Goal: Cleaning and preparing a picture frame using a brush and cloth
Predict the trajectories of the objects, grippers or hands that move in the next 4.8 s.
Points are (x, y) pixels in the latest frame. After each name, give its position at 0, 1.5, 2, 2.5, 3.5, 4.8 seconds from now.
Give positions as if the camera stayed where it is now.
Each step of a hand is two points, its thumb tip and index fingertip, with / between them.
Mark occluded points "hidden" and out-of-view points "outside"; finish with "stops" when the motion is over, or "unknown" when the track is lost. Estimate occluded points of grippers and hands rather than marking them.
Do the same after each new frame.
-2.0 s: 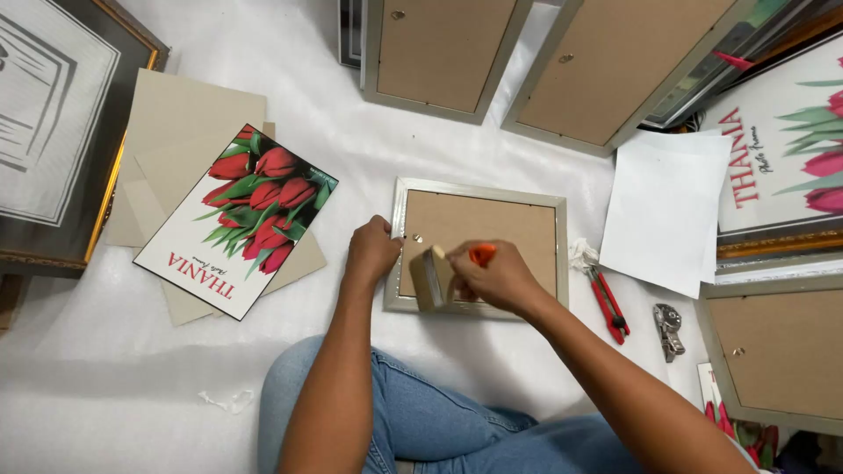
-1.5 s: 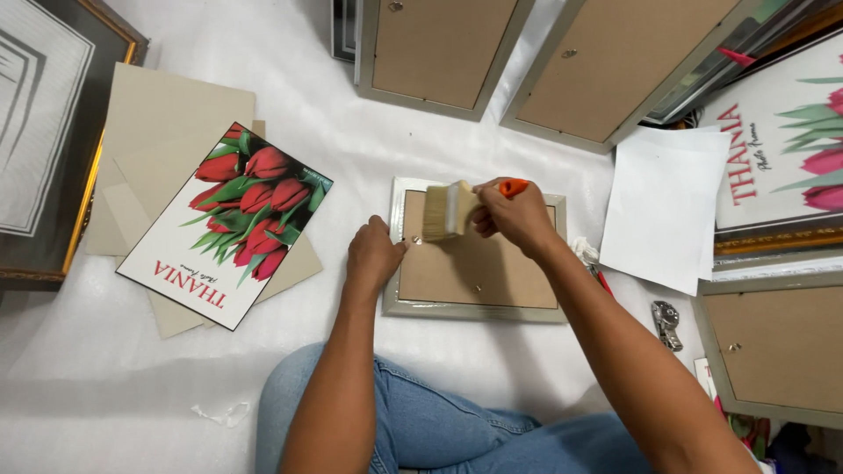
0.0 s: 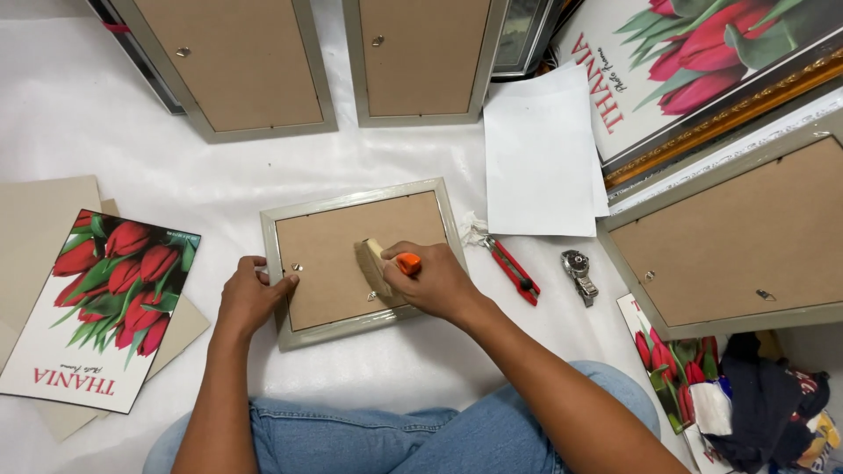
paintbrush with orange-tipped wooden handle: (385, 267) (434, 239) (407, 262) (380, 266) (425, 195) (394, 288)
left hand: (293, 280)/(262, 268) (292, 290)/(262, 270) (291, 288)/(260, 267) (289, 287)/(259, 266) (424, 220)/(425, 176) (411, 295)/(402, 265)
right hand: (388, 268)/(385, 259) (432, 235)/(430, 236) (411, 260)/(409, 264) (387, 269)/(383, 263) (405, 231)/(414, 229) (422, 197)/(425, 219)

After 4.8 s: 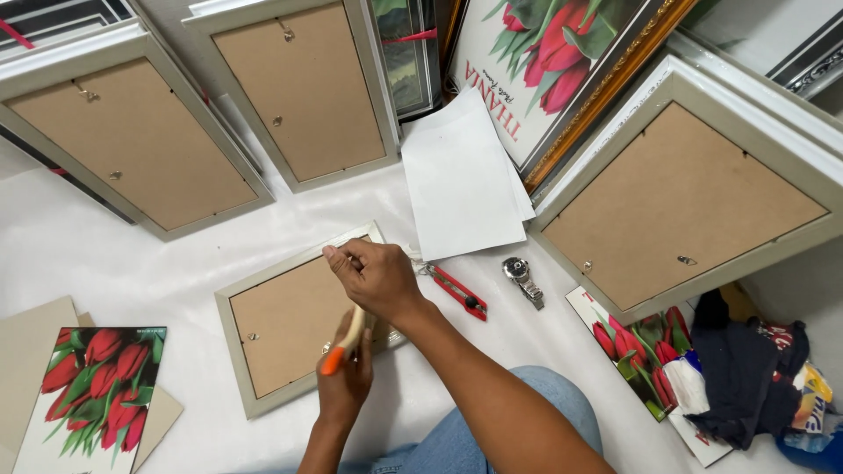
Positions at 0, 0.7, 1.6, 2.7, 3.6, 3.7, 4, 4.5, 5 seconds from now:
paintbrush with orange-tipped wooden handle: (350, 336) (328, 339) (266, 272) (265, 383) (362, 311) (362, 303) (333, 249) (264, 285) (300, 332)
left hand: (367, 338)/(354, 312) (342, 341)/(331, 325) (269, 279)/(273, 288) (268, 405)/(276, 368) (381, 317)/(371, 331) (379, 312)/(374, 335) (349, 263)/(344, 278) (290, 289)/(292, 305) (325, 344)/(320, 318)
right hand: (327, 252)/(343, 269) (338, 254)/(345, 266) (339, 238)/(343, 265) (337, 244)/(353, 271) (361, 216)/(360, 239) (361, 212)/(360, 237) (365, 212)/(358, 233) (372, 211)/(362, 231) (364, 217)/(358, 237)

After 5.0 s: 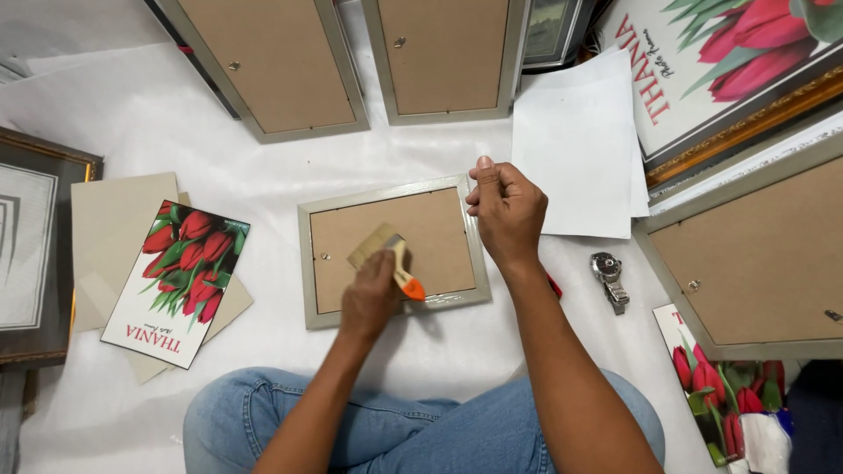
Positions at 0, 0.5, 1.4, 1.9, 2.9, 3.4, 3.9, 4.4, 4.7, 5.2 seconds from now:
paintbrush with orange-tipped wooden handle: (391, 259) (401, 262) (489, 279) (468, 297) stops
white ornate picture frame with red tulip print: (393, 252) (393, 252) (393, 252) (388, 254) (376, 212) (388, 231) (387, 225) (335, 224) (348, 205) (398, 207)
left hand: (389, 276)/(392, 251) (389, 279)/(383, 299) (300, 249)/(283, 248) (320, 262)/(308, 264) (289, 232)/(282, 220) (277, 251)/(285, 219) (298, 239)/(297, 227) (250, 221)/(258, 228) (291, 231)/(290, 225) (280, 273)/(347, 231)
right hand: (486, 160)/(470, 180) (385, 263)/(393, 243) (511, 259)/(522, 257) (463, 249)/(490, 247) (479, 202)/(491, 207) (501, 204)/(513, 179) (532, 167)/(515, 212) (510, 218)/(522, 224) (428, 225)/(434, 236) (469, 238)/(460, 226)

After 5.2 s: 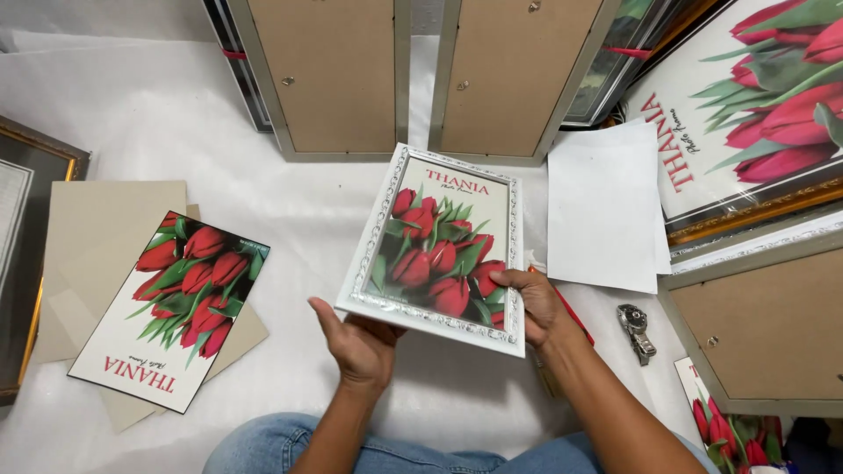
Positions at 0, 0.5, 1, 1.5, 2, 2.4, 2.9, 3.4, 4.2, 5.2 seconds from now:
white ornate picture frame with red tulip print: (440, 248) (396, 307) (330, 243) (332, 240) (329, 249) (303, 258) (296, 257) (341, 258) (355, 433) outside
small crumpled white cloth: (529, 259) (529, 259) (536, 266) (497, 256) (394, 307) (404, 274) (300, 186) (423, 380) hidden (421, 363)
left hand: (310, 306)/(373, 264) (313, 271)/(321, 272) (261, 255)/(268, 251) (292, 257)/(292, 255) (297, 254)/(294, 255) (294, 253)/(308, 255) (288, 250)/(318, 268) (299, 259)/(313, 287) (351, 348)/(348, 371) (406, 287)/(394, 258)
right hand: (497, 282)/(484, 267) (473, 323)/(470, 307) (530, 291)/(539, 291) (498, 263)/(499, 257) (399, 329)/(402, 296) (385, 283)/(413, 264) (292, 212)/(314, 168) (416, 374)/(431, 373) (430, 349)/(446, 345) outside

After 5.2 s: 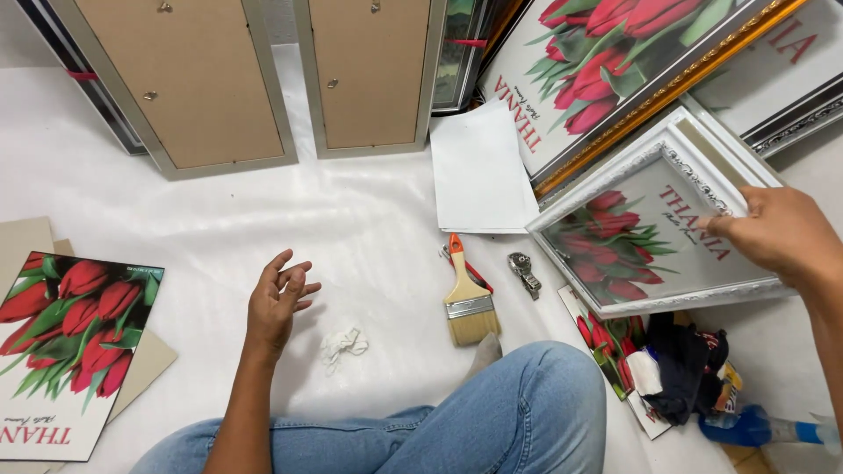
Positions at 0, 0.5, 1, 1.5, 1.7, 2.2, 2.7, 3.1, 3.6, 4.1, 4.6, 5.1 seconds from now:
white ornate picture frame with red tulip print: (652, 226) (639, 225) (643, 227) (558, 228) stops
picture frame with grey edge and brown backing: (195, 79) (195, 79) (195, 79) (195, 79) (195, 79) (195, 79) (195, 79) (195, 79) (195, 79) (171, 81) (189, 96) (353, 253)
left hand: (300, 271)/(289, 253) (307, 272)/(293, 255) (320, 283)/(297, 264) (318, 291)/(284, 272) (329, 289)/(296, 265) (331, 300)/(302, 277) (335, 297)/(307, 274) (292, 293)/(275, 273) (283, 283)/(261, 267) (270, 268)/(240, 252) (238, 259)/(211, 259) (255, 272)/(245, 278)
right hand: (706, 230)/(729, 225) (694, 235)/(713, 223) (710, 217)/(727, 204) (620, 216)/(644, 171) (477, 314)/(472, 274) (358, 393)/(344, 356) (351, 379)/(340, 348) (307, 270)/(303, 260) (186, 51)/outside (173, 25)/outside (211, 47)/(213, 33) (431, 227)/(438, 230)

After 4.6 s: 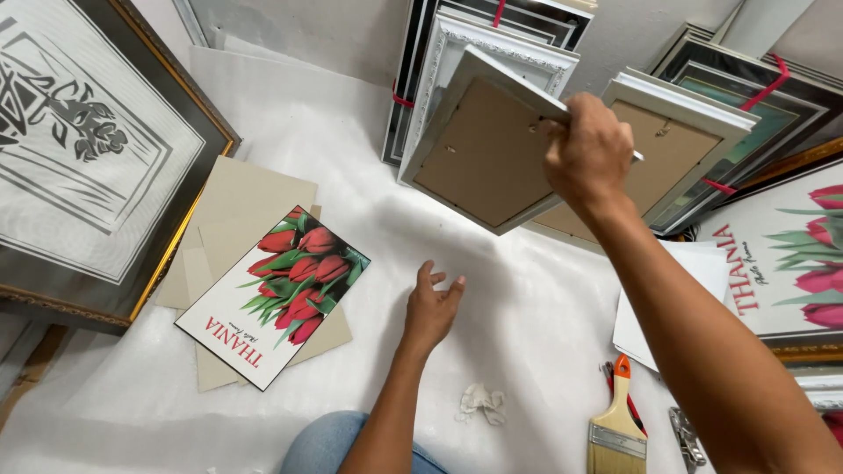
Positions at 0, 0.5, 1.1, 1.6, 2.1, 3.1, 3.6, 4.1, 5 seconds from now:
paintbrush with orange-tipped wooden handle: (618, 424) (618, 424) (618, 424) (618, 424) (622, 424) (533, 352) (563, 326) (601, 339) (604, 297)
picture frame with grey edge and brown backing: (501, 147) (540, 324) (496, 329) (501, 321) stops
left hand: (461, 281)/(427, 268) (460, 297)/(440, 295) (437, 316)/(416, 303) (434, 313)/(414, 299) (426, 314)/(412, 295) (424, 330)/(412, 299) stops
right hand: (551, 125)/(562, 117) (639, 344)/(637, 349) (577, 363)/(584, 348) (587, 356)/(584, 338) (622, 400)/(637, 403) (547, 352)/(541, 345) (571, 336)/(569, 323) (610, 339)/(605, 334) (623, 291)/(621, 291)

